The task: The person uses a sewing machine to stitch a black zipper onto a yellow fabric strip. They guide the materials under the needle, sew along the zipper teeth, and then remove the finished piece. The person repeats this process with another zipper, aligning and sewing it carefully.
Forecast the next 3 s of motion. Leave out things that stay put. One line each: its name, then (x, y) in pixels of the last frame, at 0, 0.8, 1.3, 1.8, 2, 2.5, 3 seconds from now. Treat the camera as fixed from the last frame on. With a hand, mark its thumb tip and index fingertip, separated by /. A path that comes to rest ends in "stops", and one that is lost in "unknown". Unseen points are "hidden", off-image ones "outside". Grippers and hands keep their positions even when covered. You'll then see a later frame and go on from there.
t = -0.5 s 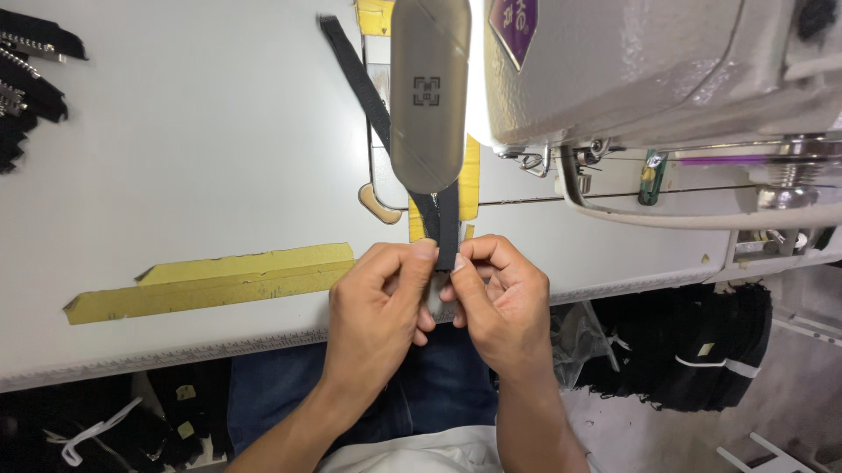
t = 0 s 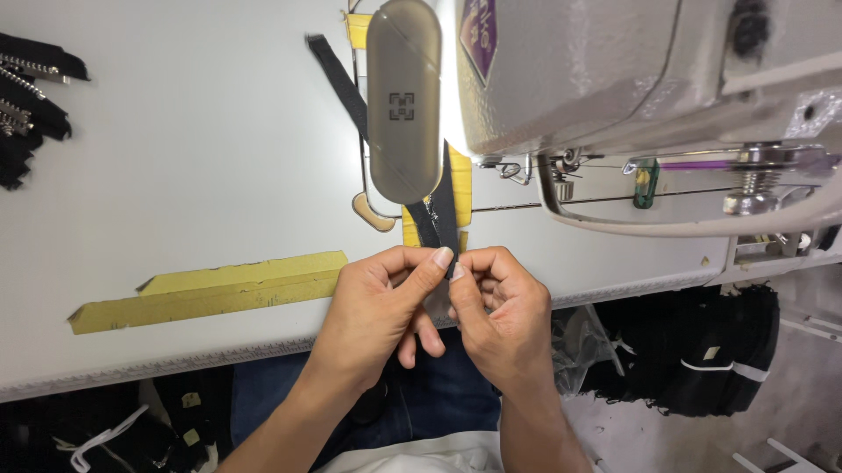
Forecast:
black zipper: (429, 213) (427, 216) (390, 180) (385, 170) (386, 166) (373, 139) (426, 221)
left hand: (449, 253)/(458, 275) (417, 250)/(442, 276) (449, 266)/(453, 292) (414, 235)/(424, 214) (417, 247)/(421, 226) (391, 202)/(412, 193) (391, 199)/(446, 166)
right hand: (457, 269)/(452, 279) (475, 286)/(469, 283) (451, 236)/(440, 213) (448, 227)/(439, 209) (448, 227)/(432, 213) (451, 221)/(431, 209) (459, 224)/(442, 209)

